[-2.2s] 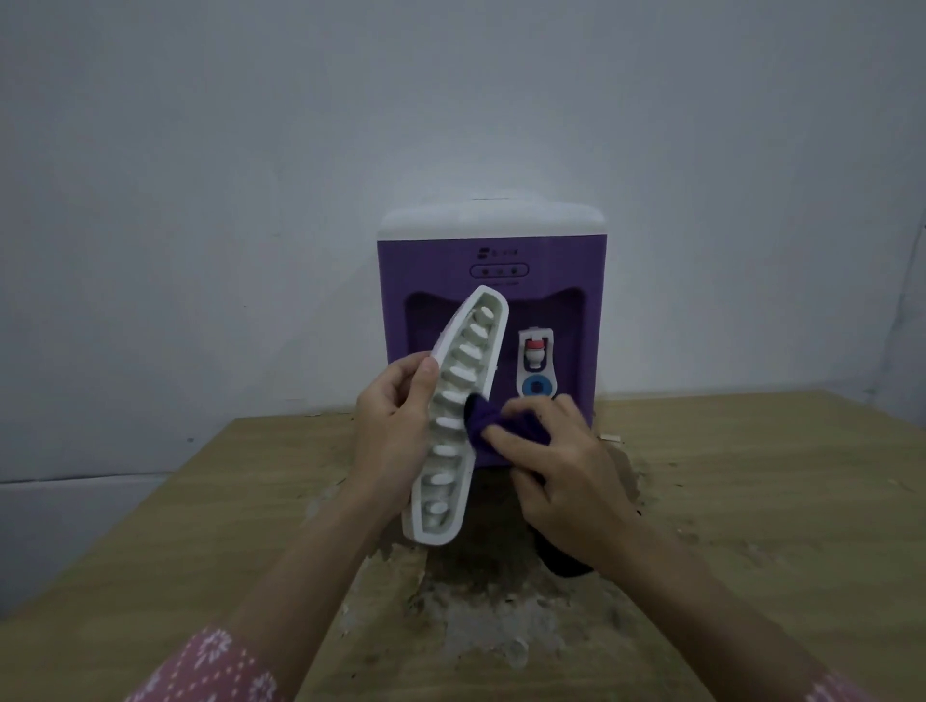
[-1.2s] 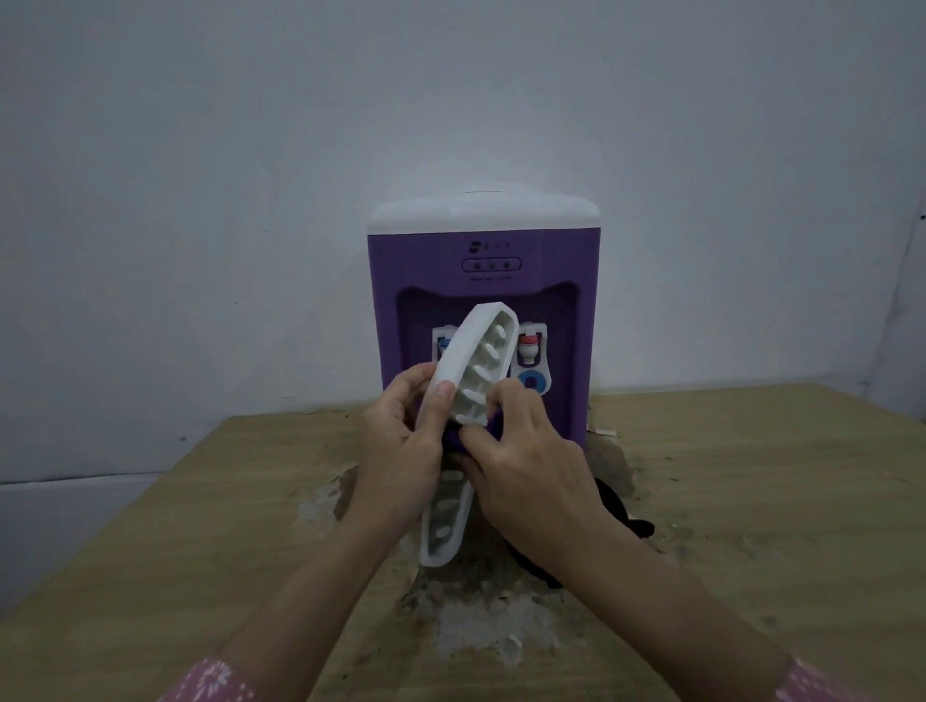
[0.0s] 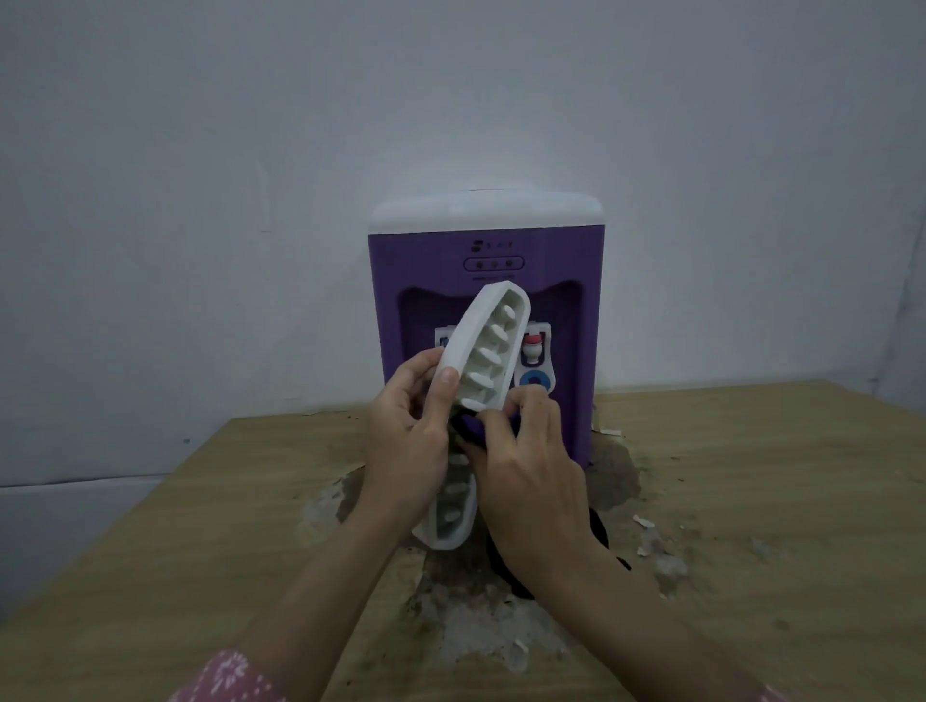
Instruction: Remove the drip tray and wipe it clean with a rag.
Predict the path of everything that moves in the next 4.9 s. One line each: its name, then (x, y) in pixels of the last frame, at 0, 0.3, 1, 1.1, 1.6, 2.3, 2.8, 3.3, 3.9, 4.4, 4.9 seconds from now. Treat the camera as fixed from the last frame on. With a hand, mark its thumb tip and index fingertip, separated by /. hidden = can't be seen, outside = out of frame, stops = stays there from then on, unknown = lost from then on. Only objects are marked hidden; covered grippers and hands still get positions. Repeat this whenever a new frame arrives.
white ribbed drip tray: (473, 400) (445, 391) (449, 399) (455, 371) (443, 398) (451, 408) (458, 413) (456, 419) (460, 413) (433, 409) (434, 398)
purple rag with black trim: (477, 430) (522, 495) (504, 477) (477, 393) (494, 458) (493, 370) (516, 371) (505, 388) (506, 385) (472, 384) (481, 452)
left hand: (451, 366)/(455, 345) (416, 362)/(417, 342) (417, 371)/(422, 353) (423, 372)/(427, 350) (416, 368)/(421, 356) (432, 372)/(435, 358) (443, 378)/(447, 367) (444, 382)/(451, 371) (444, 379)/(454, 368) (412, 366)/(416, 359) (409, 367)/(416, 357)
right hand: (466, 447)/(489, 431) (503, 396)/(513, 393) (479, 383)/(486, 367) (455, 398)/(459, 379) (478, 364)/(488, 382) (475, 370)/(469, 364) (505, 392)/(489, 369) (487, 377)/(490, 354) (474, 371)/(478, 349) (447, 390)/(443, 366) (448, 383)/(453, 366)

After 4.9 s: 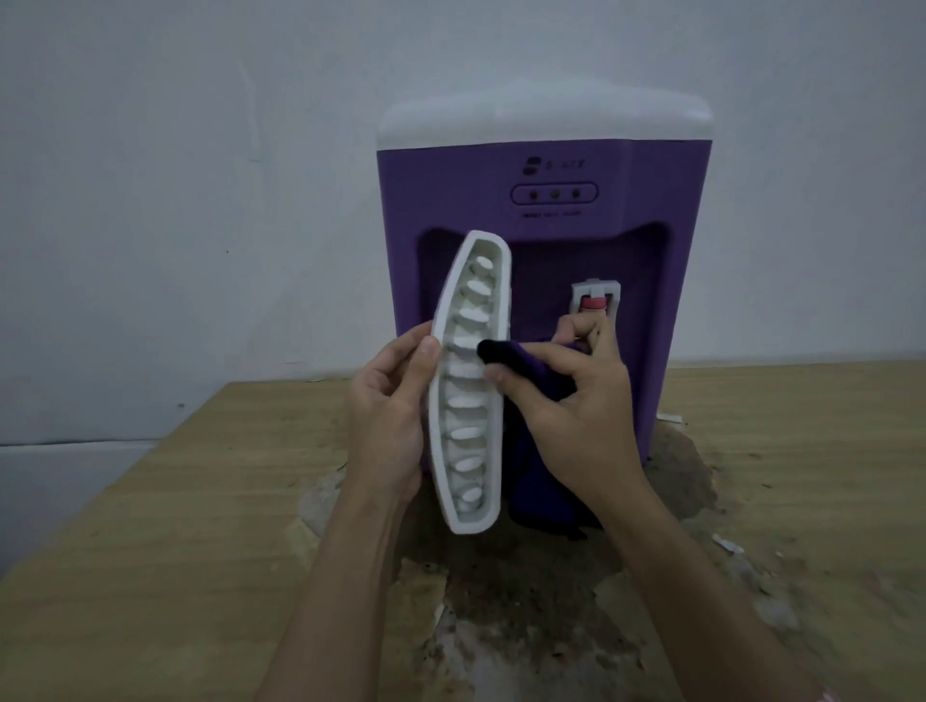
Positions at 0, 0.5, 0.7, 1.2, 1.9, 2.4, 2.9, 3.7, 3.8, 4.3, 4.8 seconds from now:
white ribbed drip tray: (466, 382) (389, 324) (408, 324) (425, 330) (449, 327) (460, 323) (482, 324) (497, 332) (504, 338) (489, 331) (487, 310)
purple rag with black trim: (532, 463) (551, 458) (549, 455) (628, 447) (557, 536) (554, 512) (558, 492) (595, 518) (607, 528) (580, 513) (546, 494)
left hand: (433, 341)/(442, 324) (376, 338)/(363, 311) (389, 342)/(367, 316) (414, 350)/(385, 311) (448, 348)/(417, 308) (455, 352)/(429, 304) (484, 369)/(466, 311) (496, 373)/(475, 316) (503, 378)/(482, 324) (474, 362)/(459, 305) (483, 352)/(464, 294)
right hand: (486, 364)/(495, 341) (515, 347)/(519, 334) (518, 351)/(527, 329) (516, 389)/(510, 365) (512, 382)/(501, 374) (501, 377)/(504, 353) (491, 360)/(490, 328) (512, 370)/(487, 363) (522, 375)/(502, 370) (512, 367)/(486, 353) (500, 344)/(479, 320)

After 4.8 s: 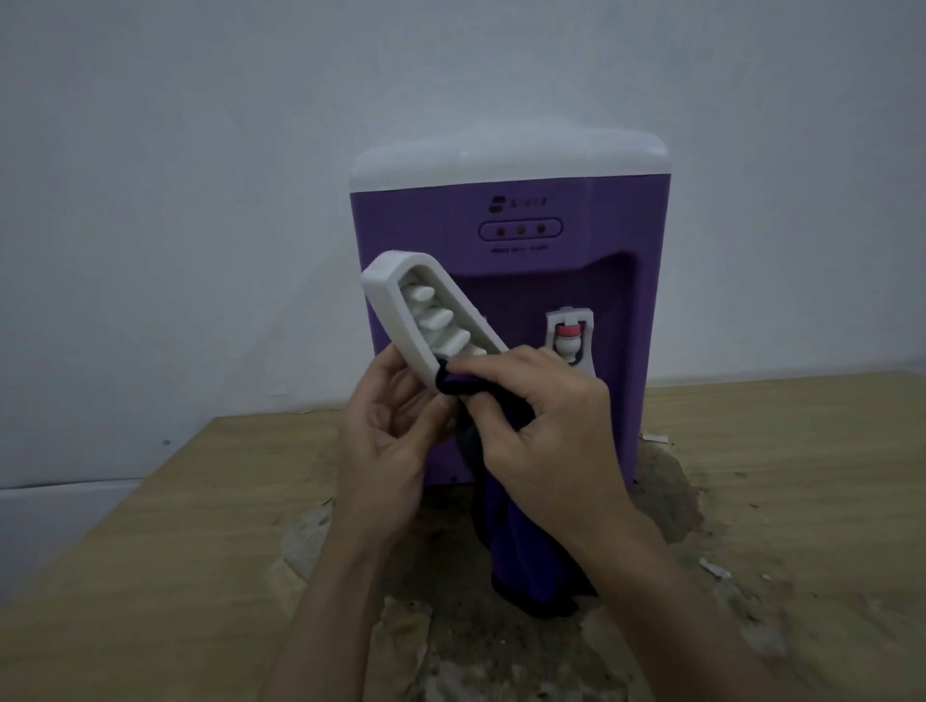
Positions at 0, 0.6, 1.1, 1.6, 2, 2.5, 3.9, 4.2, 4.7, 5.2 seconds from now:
white ribbed drip tray: (456, 344) (397, 363) (443, 394) (427, 397) (448, 417) (439, 423) (373, 375) (389, 375) (399, 366) (412, 339)
purple rag with black trim: (518, 528) (600, 503) (559, 527) (561, 536) (525, 534) (520, 541) (458, 477) (451, 459) (484, 446) (529, 391)
left hand: (453, 387)/(433, 329) (359, 363)/(344, 308) (411, 380)/(409, 326) (390, 377)/(393, 325) (419, 385)/(422, 332) (415, 388)/(421, 339) (332, 359)/(324, 331) (351, 360)/(361, 339) (366, 362)/(372, 339) (391, 357)/(388, 329)
right hand: (469, 378)/(447, 355) (557, 364)/(539, 351) (511, 397)/(491, 390) (507, 405)/(491, 396) (490, 379)/(478, 366) (446, 417)/(462, 406) (407, 492)/(422, 424) (421, 485)/(439, 438) (458, 471)/(458, 430) (509, 418)/(500, 388)

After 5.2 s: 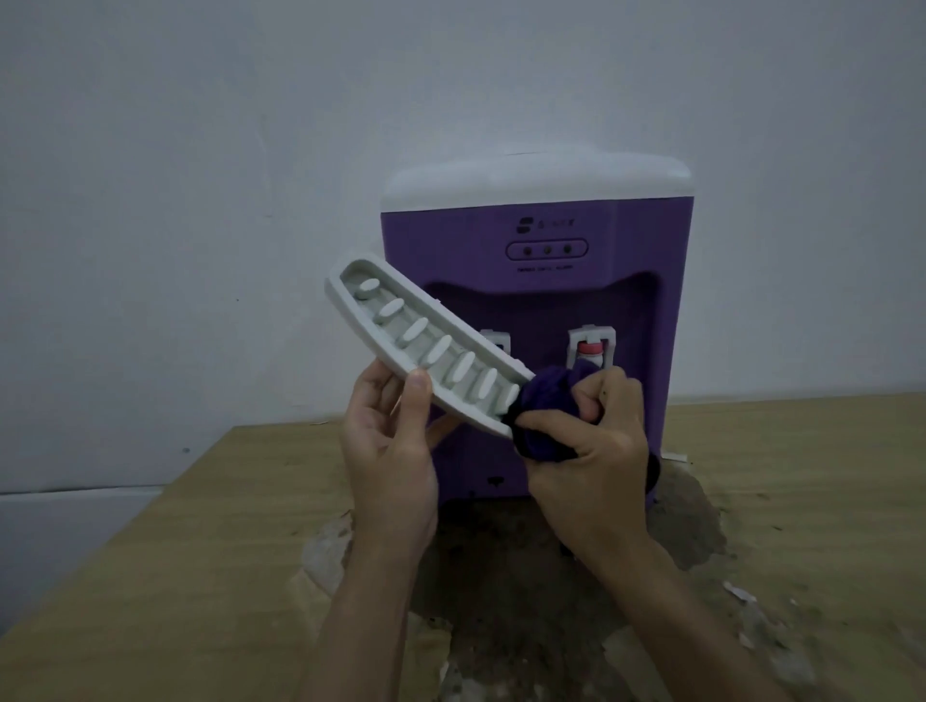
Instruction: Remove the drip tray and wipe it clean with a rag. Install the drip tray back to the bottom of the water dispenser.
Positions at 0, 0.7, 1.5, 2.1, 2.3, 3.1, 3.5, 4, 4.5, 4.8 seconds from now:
white ribbed drip tray: (441, 356) (426, 349) (630, 599) (583, 500) (573, 491) (617, 524) (724, 477) (736, 647) (815, 522) (693, 596)
purple rag with black trim: (553, 408) (618, 535) (747, 632) (726, 582) (714, 574) (724, 540) (531, 429) (688, 506) (537, 432) (671, 507)
left hand: (422, 373)/(418, 345) (374, 369)/(377, 348) (495, 470)/(446, 357) (509, 471)/(497, 429) (508, 482)/(498, 433) (526, 497)/(514, 460) (503, 476)/(525, 449) (533, 485)/(520, 433) (527, 482)/(544, 433) (522, 483)/(514, 432)
right hand: (532, 435)/(525, 405) (571, 415)/(618, 413) (615, 470)/(621, 383) (607, 480)/(601, 429) (600, 483)/(598, 435) (674, 392)/(720, 378) (523, 485)/(488, 440) (684, 418)/(657, 367) (533, 500)/(476, 458) (655, 430)/(612, 380)

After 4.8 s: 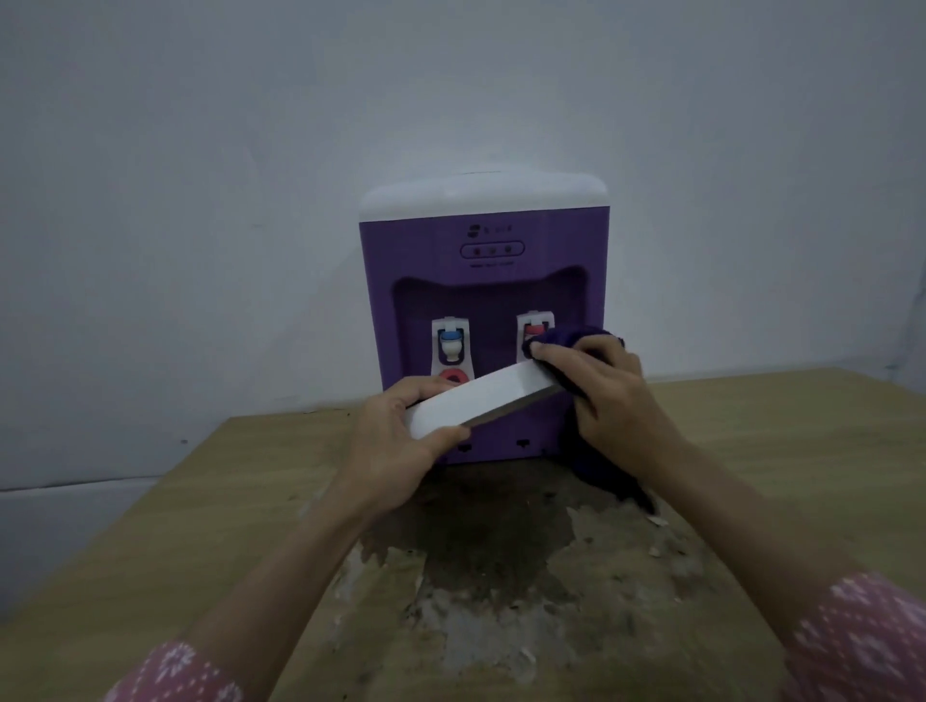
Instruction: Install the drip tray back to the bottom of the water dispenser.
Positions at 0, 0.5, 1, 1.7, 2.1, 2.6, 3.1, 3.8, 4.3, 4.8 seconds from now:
white ribbed drip tray: (495, 394) (491, 420) (493, 443) (494, 461) (503, 461) (507, 465) (517, 464) stops
purple rag with black trim: (586, 441) (642, 499) (609, 524) (599, 521) (608, 523) (612, 523) (597, 483) (393, 455) (279, 384) (230, 268)
left hand: (471, 426)/(464, 386) (459, 443)/(459, 408) (457, 456)/(457, 427) (459, 471)/(458, 452) (459, 471)/(459, 454) (462, 476)/(462, 448) (465, 455)/(468, 449) (362, 410)/(401, 403) (224, 350)/(242, 352) (187, 229)/(199, 231)
right hand: (575, 386)/(541, 349) (560, 403)/(538, 361) (534, 446)/(532, 421) (529, 459)/(524, 442) (552, 444)/(549, 438) (558, 444)/(552, 428) (544, 391)/(544, 387) (405, 381)/(429, 371) (298, 346)/(288, 344) (253, 214)/(249, 217)

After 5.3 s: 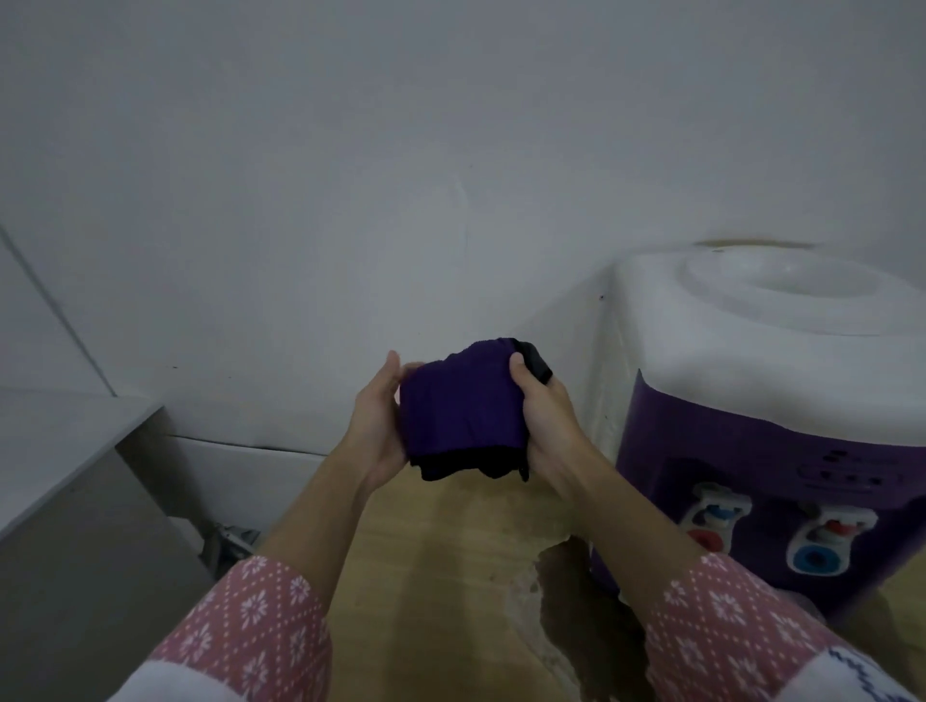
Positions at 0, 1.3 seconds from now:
purple rag with black trim: (466, 410) (463, 459)
left hand: (401, 351)/(442, 368) (448, 468)/(438, 430)
right hand: (507, 350)/(497, 351) (480, 473)/(494, 452)

